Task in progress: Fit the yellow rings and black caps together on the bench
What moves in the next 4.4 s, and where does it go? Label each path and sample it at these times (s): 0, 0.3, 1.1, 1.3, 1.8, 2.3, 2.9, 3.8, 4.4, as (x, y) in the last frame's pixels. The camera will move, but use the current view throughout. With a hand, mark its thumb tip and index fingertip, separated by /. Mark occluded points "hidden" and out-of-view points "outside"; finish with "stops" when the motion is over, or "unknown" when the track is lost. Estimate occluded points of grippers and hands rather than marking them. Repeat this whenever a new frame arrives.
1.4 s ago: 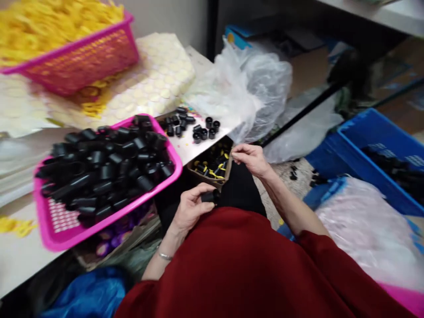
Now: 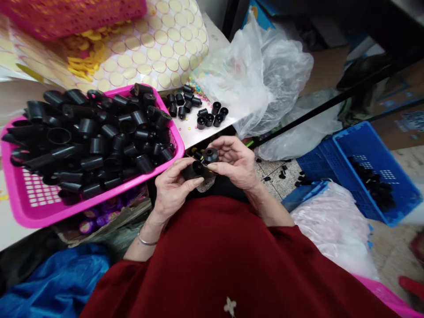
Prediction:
black plastic cap: (197, 168) (197, 171) (200, 165) (203, 138) (191, 127) stops
black plastic tube: (211, 155) (217, 167) (207, 164) (208, 140) hidden hidden (188, 150) (212, 141) (211, 133)
black plastic cap: hidden hidden hidden hidden (142, 164) (143, 166) (166, 165) (205, 138) (202, 125)
left hand: (203, 180)/(196, 162) (206, 177)/(203, 161) (200, 176)/(194, 149) (182, 169)/(164, 160) (151, 164)/(138, 156) (155, 168)/(138, 158) (175, 172)/(166, 155) (165, 163)/(153, 154) (153, 163)/(143, 155)
right hand: (210, 165)/(204, 143) (218, 174)/(209, 161) (205, 169)/(198, 151) (201, 142)/(200, 130) (179, 138)/(181, 138) (161, 157)/(161, 156) (188, 158)/(178, 146) (204, 142)/(208, 138) (199, 133)/(203, 127)

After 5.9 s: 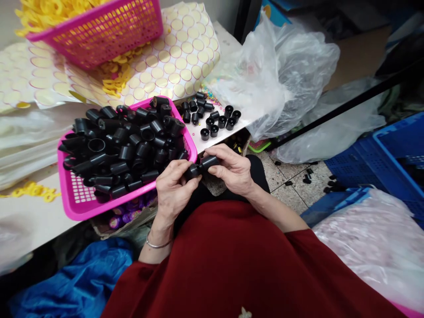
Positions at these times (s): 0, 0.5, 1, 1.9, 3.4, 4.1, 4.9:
black plastic tube: (209, 162) (213, 160) (221, 161) (226, 161) (220, 159) stops
black plastic cylinder: (192, 172) (196, 169) (203, 168) (207, 168) (139, 158) (141, 158) hidden
left hand: (199, 174)/(197, 164) (201, 173)/(204, 161) (208, 171)/(207, 162) (216, 176)/(214, 163) (153, 157)/(137, 147) (153, 155)/(145, 143) (165, 135)/(155, 121)
right hand: (209, 169)/(203, 151) (212, 169)/(206, 152) (218, 167)/(215, 151) (228, 167)/(224, 153) (219, 163)/(217, 154) (218, 166)/(215, 156) (216, 164)/(213, 154)

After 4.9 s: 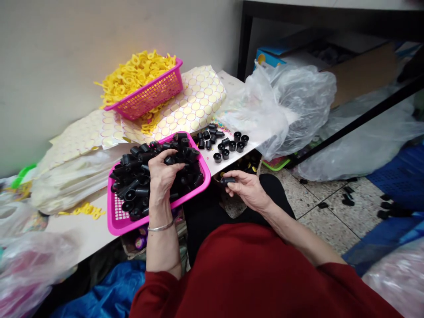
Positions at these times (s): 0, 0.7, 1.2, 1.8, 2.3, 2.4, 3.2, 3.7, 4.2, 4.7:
black plastic tube: (229, 180) (215, 161) (205, 148) (218, 158) (214, 169) (215, 168) (236, 165) hidden hidden hidden
black plastic cap: (171, 160) (169, 161) (164, 173) (197, 168) (203, 173) (204, 173) (229, 161) (227, 153) hidden hidden
black plastic cap: hidden hidden hidden hidden hidden hidden hidden (190, 152) (192, 153) (199, 160)
left hand: (185, 162)/(177, 152) (172, 162)/(166, 163) (182, 170)/(175, 162) (205, 171)/(198, 164) (215, 176)/(209, 168) (216, 176)/(209, 169) (201, 172)/(197, 163) (188, 156)/(190, 151) (191, 161)/(185, 149) (201, 172)/(197, 157)
right hand: (227, 185)/(224, 176) (195, 153)/(192, 148) (195, 155)/(201, 149) (209, 163)/(209, 154) (211, 175)/(210, 165) (212, 174)/(212, 163) (223, 167)/(224, 160) (226, 155)/(232, 150) (212, 164)/(215, 157) (203, 155)/(204, 151)

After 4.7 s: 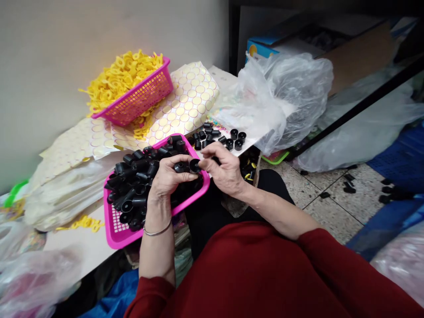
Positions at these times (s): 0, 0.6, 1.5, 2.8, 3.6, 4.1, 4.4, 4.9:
black plastic cap: (195, 165) (203, 168) (202, 164) (204, 168) (208, 160) (207, 160) (206, 162) (227, 164)
left hand: (198, 177)/(193, 162) (205, 179)/(199, 168) (203, 174)/(196, 164) (198, 172)/(193, 147) (183, 149)/(180, 146) (193, 155)/(190, 152) (202, 159)/(198, 154) (224, 167)/(221, 162)
right hand: (198, 161)/(199, 156) (202, 150)/(203, 152) (197, 168)/(197, 153) (203, 172)/(204, 165) (205, 166)/(203, 156) (203, 164)/(198, 155) (200, 169)/(197, 155) (224, 168)/(225, 153)

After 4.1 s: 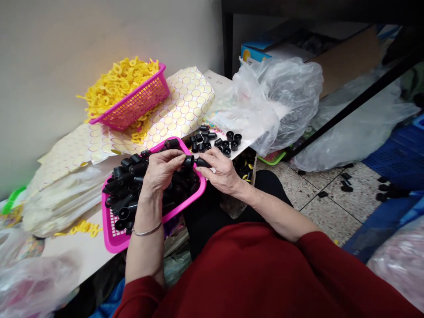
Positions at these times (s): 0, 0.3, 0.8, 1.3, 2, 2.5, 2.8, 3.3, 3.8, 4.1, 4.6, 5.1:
black plastic cap: (202, 163) (201, 165) (222, 166) (240, 142) hidden hidden hidden hidden hidden hidden hidden hidden
black plastic tube: hidden hidden hidden hidden hidden hidden hidden hidden hidden (132, 169) (145, 169) (198, 172)
black plastic cap: hidden hidden hidden hidden hidden hidden hidden hidden hidden (145, 166) (158, 158) (218, 166)
left hand: (188, 158)/(185, 156) (197, 162)/(193, 158) (219, 170)/(216, 165) (148, 165)/(148, 161) (171, 175)/(175, 168) (168, 168)/(161, 162) (164, 172)/(156, 163) (126, 168)/(123, 167) (138, 167)/(142, 161) (137, 168)/(131, 162) (148, 170)/(142, 166) (197, 176)/(194, 167)
right hand: (199, 167)/(193, 158) (195, 172)/(192, 158) (219, 171)/(220, 155) (238, 144)/(237, 139) (222, 151)/(217, 146) (198, 138)/(195, 139) (193, 146)/(193, 145) (178, 138)/(181, 138) (150, 172)/(150, 169) (148, 171)/(147, 169) (161, 156)/(158, 149) (213, 176)/(213, 158)

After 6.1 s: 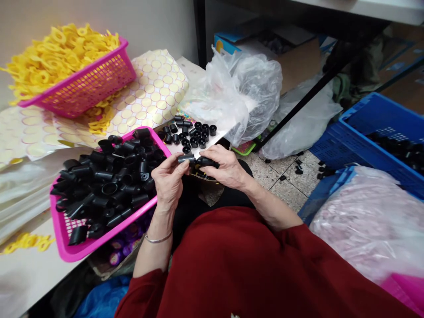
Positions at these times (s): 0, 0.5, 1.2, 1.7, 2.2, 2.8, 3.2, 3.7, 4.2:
black plastic tube: (186, 159) (193, 165) (197, 164) (189, 161) hidden hidden hidden hidden hidden
black plastic cap: (205, 162) (204, 165) (202, 163) (195, 159) (190, 156) hidden hidden hidden hidden
black plastic tube: hidden hidden hidden hidden hidden hidden hidden (161, 120) (206, 172)
left hand: (190, 162)/(183, 154) (196, 168)/(188, 158) (148, 207)/(142, 200) (90, 202)/(74, 198) (102, 190)/(92, 185) (91, 204)/(72, 201) (89, 195)/(80, 197) unknown
right hand: (202, 166)/(194, 158) (197, 171)/(190, 156) (196, 169)/(195, 157) (187, 165)/(182, 157) (189, 161)/(186, 152) (187, 141)/(186, 140) (162, 141)/(165, 140) (159, 127)/(158, 119) (208, 170)/(205, 167)

